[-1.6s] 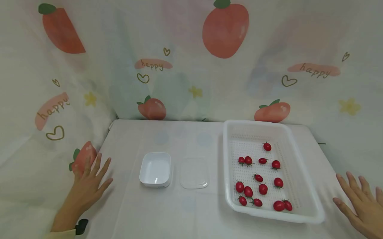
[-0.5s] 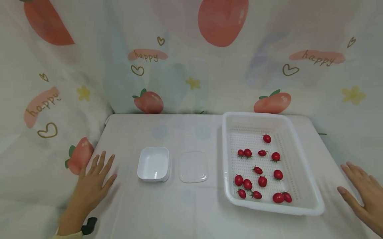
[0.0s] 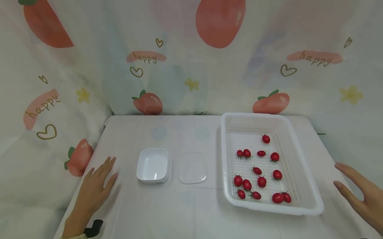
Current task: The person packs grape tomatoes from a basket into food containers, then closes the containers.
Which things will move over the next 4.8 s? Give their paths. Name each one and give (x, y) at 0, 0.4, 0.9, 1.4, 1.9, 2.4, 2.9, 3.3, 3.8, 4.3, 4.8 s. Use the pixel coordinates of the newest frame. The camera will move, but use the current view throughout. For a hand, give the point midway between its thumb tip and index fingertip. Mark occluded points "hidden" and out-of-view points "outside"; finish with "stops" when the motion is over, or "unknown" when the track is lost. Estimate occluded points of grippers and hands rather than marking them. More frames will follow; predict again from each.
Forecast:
left hand: (124, 166) (128, 167) (135, 166) (140, 166) (144, 166) (146, 166) (147, 166) stops
right hand: (340, 170) (334, 168) (325, 164) (310, 162) (290, 156) (271, 155) (260, 154) (256, 153) (252, 152) (252, 153) (254, 150)

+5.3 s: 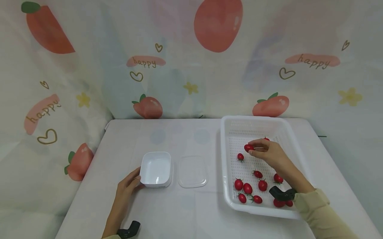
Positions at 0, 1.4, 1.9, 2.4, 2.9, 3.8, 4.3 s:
red grape tomato: (248, 147) (219, 145) (205, 144) (192, 147) (179, 153) (162, 165) (155, 169)
right hand: (254, 148) (226, 145) (212, 145) (199, 148) (186, 153) (168, 166) (162, 170)

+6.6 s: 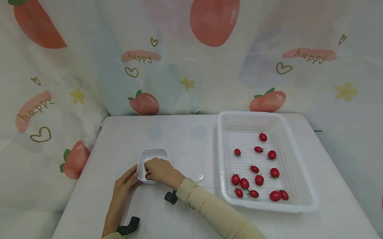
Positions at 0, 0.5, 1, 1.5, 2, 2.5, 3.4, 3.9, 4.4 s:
right hand: (155, 175) (156, 173) (156, 171) (165, 165) (183, 160) (204, 155) (237, 159) (248, 164) (258, 169)

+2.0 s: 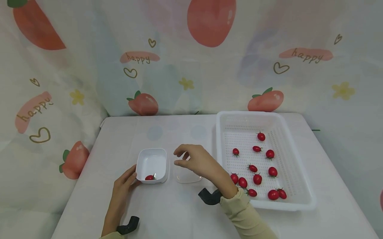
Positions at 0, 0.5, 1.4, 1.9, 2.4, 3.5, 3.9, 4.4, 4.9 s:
red grape tomato: (257, 179) (257, 179) (257, 179) (257, 179) (257, 179) (257, 181) (259, 190) (260, 188) (262, 182)
right hand: (182, 159) (202, 154) (235, 159) (247, 163) (256, 168) (262, 182) (262, 188) (263, 185) (264, 178)

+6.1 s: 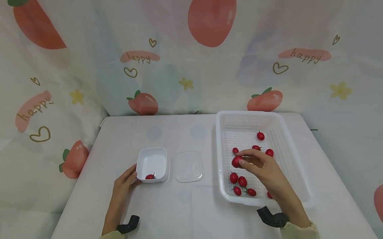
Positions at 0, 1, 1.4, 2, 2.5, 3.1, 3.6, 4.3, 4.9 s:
red grape tomato: (237, 161) (197, 158) (178, 161) (161, 165) (155, 166) (151, 169) stops
right hand: (244, 158) (203, 156) (185, 159) (167, 162) (161, 163) (156, 169) (157, 168) (159, 168) (159, 160)

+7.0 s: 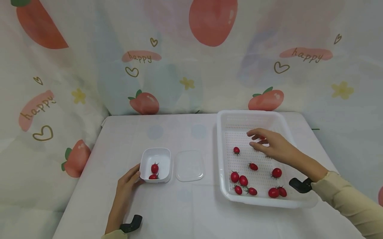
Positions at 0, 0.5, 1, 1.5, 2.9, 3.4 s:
red grape tomato: (270, 152) (270, 152) hidden hidden (263, 155) (259, 151)
right hand: (255, 141) (266, 140) (271, 153) unknown

